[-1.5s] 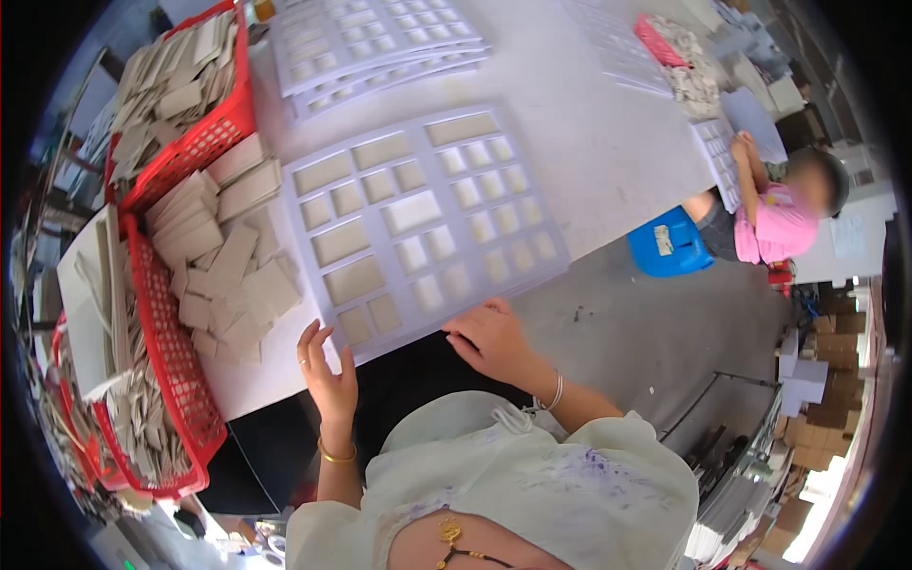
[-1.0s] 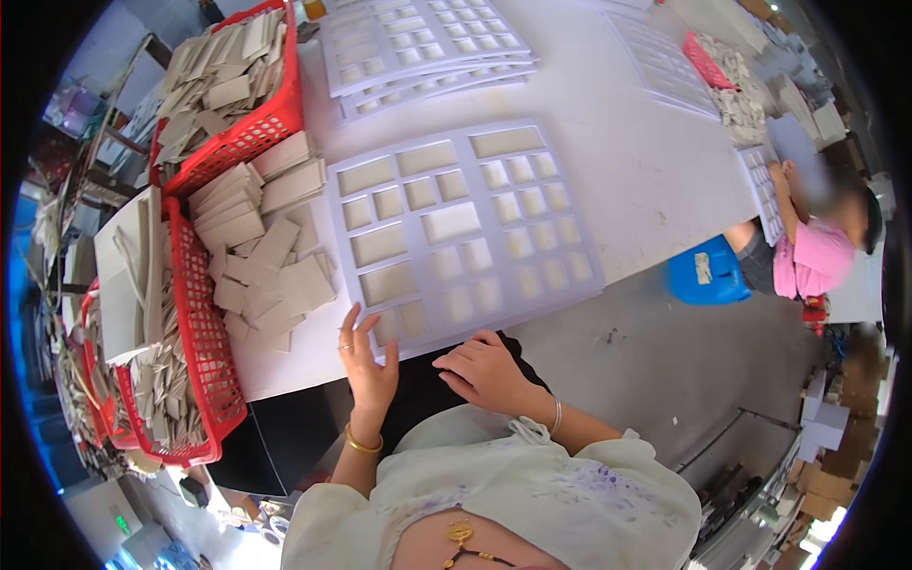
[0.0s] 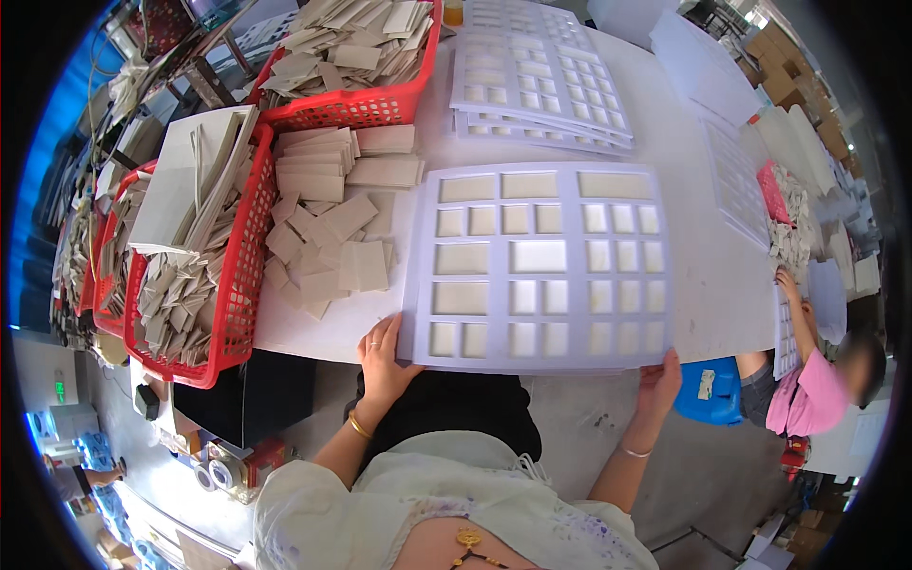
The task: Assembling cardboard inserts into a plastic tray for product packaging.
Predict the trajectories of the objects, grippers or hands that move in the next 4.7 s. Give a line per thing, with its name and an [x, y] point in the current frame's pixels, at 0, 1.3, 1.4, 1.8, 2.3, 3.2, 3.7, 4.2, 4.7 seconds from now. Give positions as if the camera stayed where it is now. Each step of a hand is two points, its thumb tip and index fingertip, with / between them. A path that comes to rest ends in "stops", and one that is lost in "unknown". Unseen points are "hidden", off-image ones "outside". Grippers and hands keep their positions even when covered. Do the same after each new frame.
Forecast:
white plastic compartment tray: [542, 264] [714, 289] stops
long cardboard insert: [385, 171] [385, 171] [385, 171] [390, 165] [457, 163] [586, 217] stops
left hand: [426, 361]/[397, 316] [423, 360]/[406, 314] [421, 364]/[406, 318] [427, 364]/[410, 321] [424, 365]/[409, 324] [412, 361]/[395, 320] [417, 364]/[400, 323] [408, 355]/[393, 321] [396, 338]/[391, 323]
right hand: [671, 350]/[664, 338] [452, 193]/[450, 165] [429, 190]/[430, 163] [429, 186]/[431, 156] [492, 184]/[495, 156] [614, 238]/[613, 209] [604, 225]/[593, 210] [566, 186]/[554, 180] [333, 83]/[327, 54]

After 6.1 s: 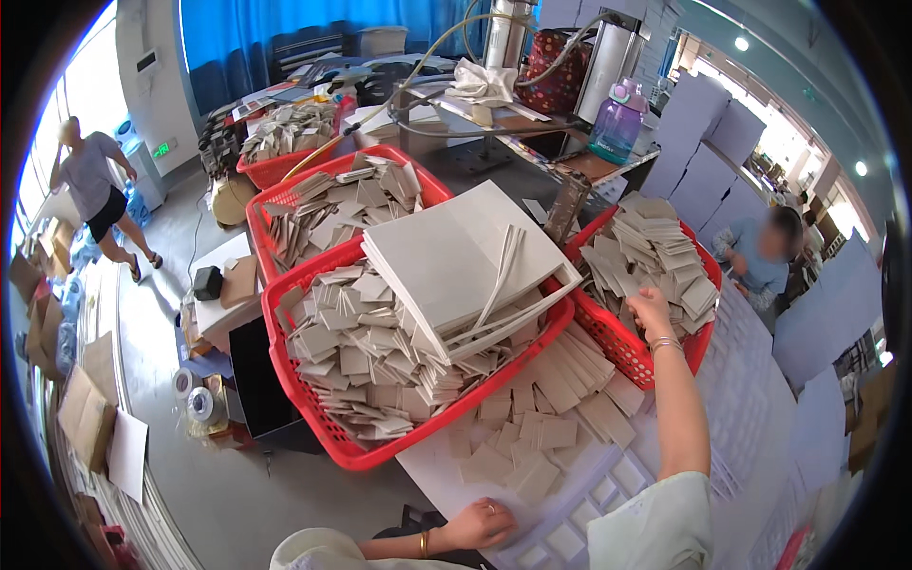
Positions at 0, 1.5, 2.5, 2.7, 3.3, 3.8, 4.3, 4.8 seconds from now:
medium cardboard insert: [630, 289] [685, 551] [647, 497] [647, 495] [657, 501] hidden hidden hidden
medium cardboard insert: hidden [600, 246] [617, 466] [620, 467] [626, 469] hidden hidden hidden
left hand: [507, 526]/[513, 520] [584, 266]/[581, 247] [599, 448]/[599, 441] [600, 454]/[601, 440] [602, 470]/[604, 457] [591, 488]/[610, 476] [371, 344]/[368, 334] [326, 364]/[321, 353]
right hand: [625, 297]/[637, 288] [684, 563]/[686, 562] [654, 501]/[652, 493] [651, 499]/[650, 490] [625, 486]/[626, 486] [619, 485]/[618, 476] [624, 484]/[623, 472] [396, 410]/[403, 403]

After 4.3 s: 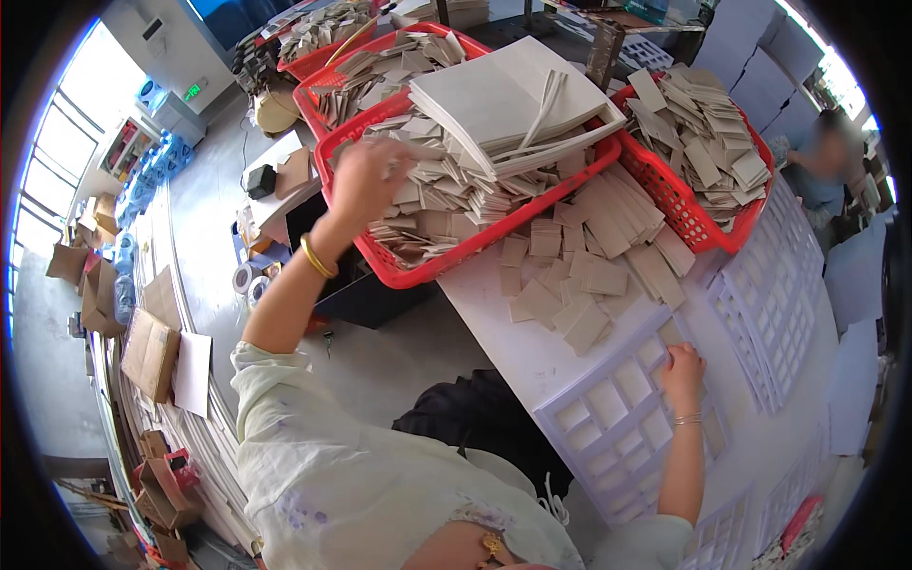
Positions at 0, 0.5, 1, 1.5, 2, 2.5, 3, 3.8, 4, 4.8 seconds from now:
small cardboard insert: hidden hidden [374, 202] [543, 284] [647, 346] [645, 349] hidden hidden hidden hidden
small cardboard insert: hidden hidden [416, 216] [616, 319] [658, 380] [652, 369] hidden hidden hidden hidden
left hand: [416, 172]/[412, 163] [374, 204]/[369, 195] [370, 204]/[368, 194] [520, 271]/[520, 265] [639, 335]/[648, 330] [640, 339]/[646, 338] [618, 355]/[633, 358] [429, 177]/[429, 159] [429, 177]/[425, 162] [438, 222]/[440, 204]
right hand: [668, 363]/[669, 350] [439, 236]/[447, 228] [424, 218]/[431, 217] [619, 319]/[629, 313] [666, 383]/[670, 377] [654, 373]/[660, 365] [645, 378]/[643, 376] [655, 379]/[654, 379] [655, 376]/[655, 376] [640, 372]/[648, 365]

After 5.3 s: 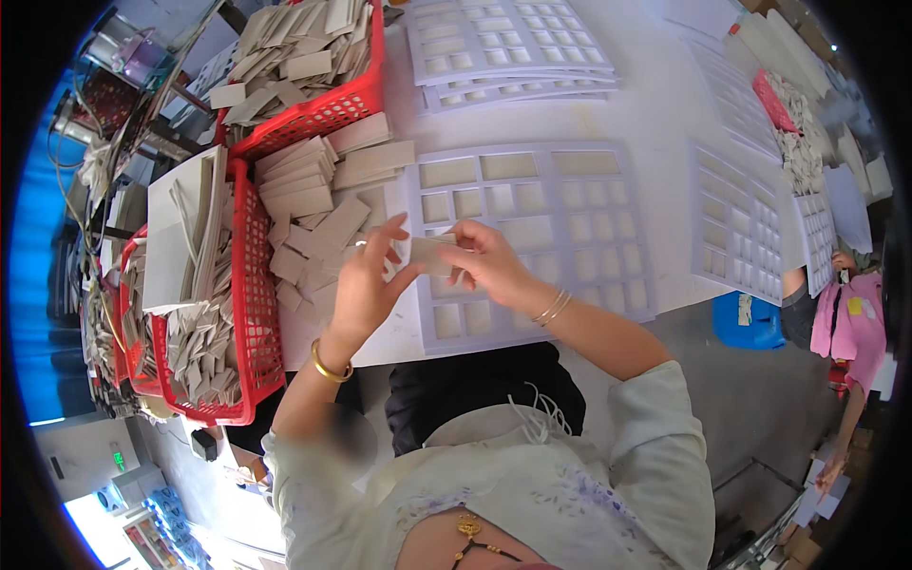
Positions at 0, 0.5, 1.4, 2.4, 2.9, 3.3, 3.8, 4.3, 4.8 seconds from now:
small cardboard insert: [430, 255] [493, 211] [497, 202] hidden hidden hidden hidden hidden hidden
small cardboard insert: [435, 255] [504, 219] [530, 202] hidden hidden hidden hidden hidden hidden
medium cardboard insert: hidden hidden hidden hidden hidden [351, 229] [375, 225] [429, 246] [460, 280]
medium cardboard insert: hidden hidden hidden [342, 224] [342, 224] [342, 228] [369, 220] [441, 217] [477, 224]
left hand: [418, 267]/[411, 232] [490, 221]/[491, 195] [490, 191]/[494, 188] [493, 225]/[503, 214] [336, 250]/[321, 232] [341, 280]/[328, 264] [359, 238]/[346, 232] [400, 242]/[404, 243] [437, 279]/[433, 266]
right hand: [439, 248]/[442, 250] [520, 198]/[514, 213] [540, 191]/[531, 184] [541, 208]/[539, 210] [477, 188]/[462, 172] [381, 213]/[349, 199] [408, 227]/[380, 199] [474, 233]/[459, 198] [502, 241]/[490, 206]

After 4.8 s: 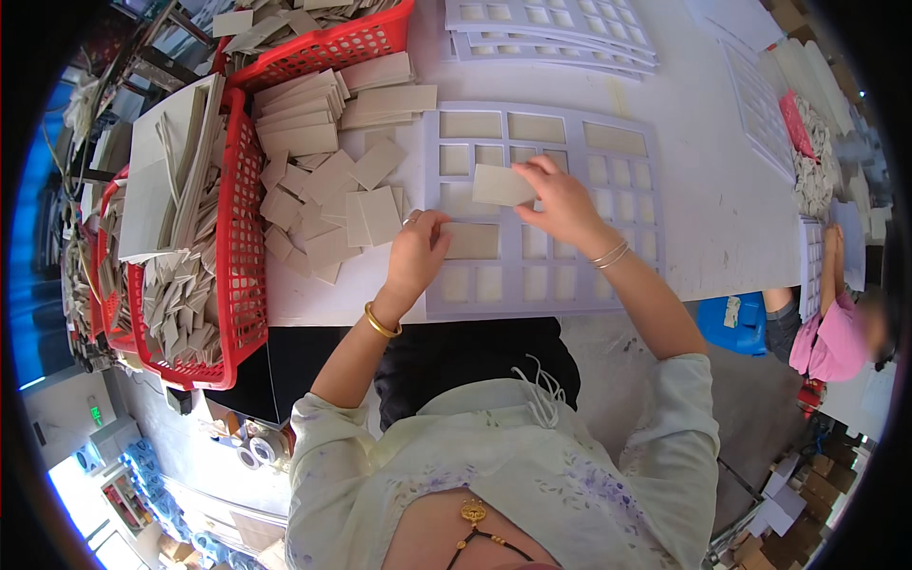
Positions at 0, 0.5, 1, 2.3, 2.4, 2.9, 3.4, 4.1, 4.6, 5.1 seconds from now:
medium cardboard insert: [503, 185] [471, 199] [472, 198] hidden hidden hidden [470, 200] stops
small cardboard insert: hidden hidden hidden hidden hidden [275, 212] [391, 288] [459, 299] [454, 286] [454, 285]
small cardboard insert: hidden hidden hidden [287, 209] [287, 209] [284, 208] [401, 286] [476, 295] [506, 283] [486, 287]
left hand: [446, 237]/[443, 223] [441, 260]/[446, 242] [438, 266]/[451, 255] [311, 267]/[302, 252] [313, 267]/[304, 253] [302, 267]/[294, 256] [380, 284]/[392, 284] [431, 286]/[434, 286] [440, 275]/[439, 270] [446, 271]/[450, 262]
right hand: [522, 206]/[515, 167] [495, 215]/[483, 184] [514, 202]/[501, 198] [305, 210]/[289, 197] [308, 209]/[291, 196] [301, 203]/[296, 195] [409, 290]/[394, 275] [489, 300]/[495, 291] [520, 272]/[516, 257] [494, 275]/[489, 269]

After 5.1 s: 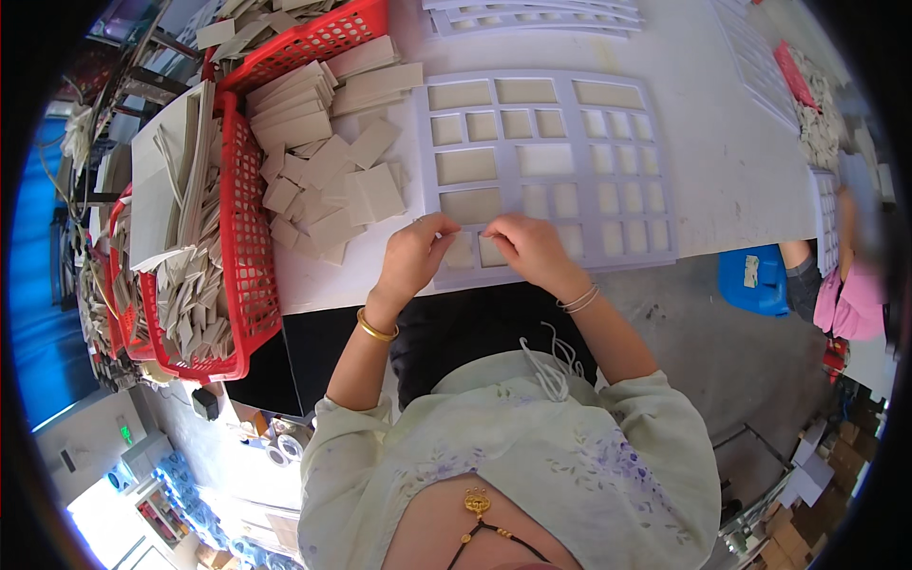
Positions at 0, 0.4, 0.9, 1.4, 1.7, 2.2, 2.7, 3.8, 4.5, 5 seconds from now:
white plastic compartment tray: [544, 171] [544, 171] [544, 171] [553, 170] [594, 163] [735, 164] [748, 157] stops
long cardboard insert: hidden hidden [377, 85] [377, 85] [377, 85] [377, 85] [377, 85] [611, 100] [607, 102] [601, 100]
left hand: [450, 239]/[452, 230] [449, 243]/[455, 237] [444, 271]/[423, 228] [460, 280]/[426, 229] [458, 281]/[423, 233] [462, 280]/[424, 233] [458, 262]/[432, 222] [444, 262]/[434, 237] unknown
right hand: [499, 238]/[493, 233] [497, 250]/[495, 241] [583, 235]/[584, 212] [694, 247]/[689, 244] [733, 233]/[728, 232] [815, 243]/[814, 244] [519, 83]/[518, 57] [649, 122]/[644, 98] [640, 119]/[631, 98] [642, 126]/[630, 122]

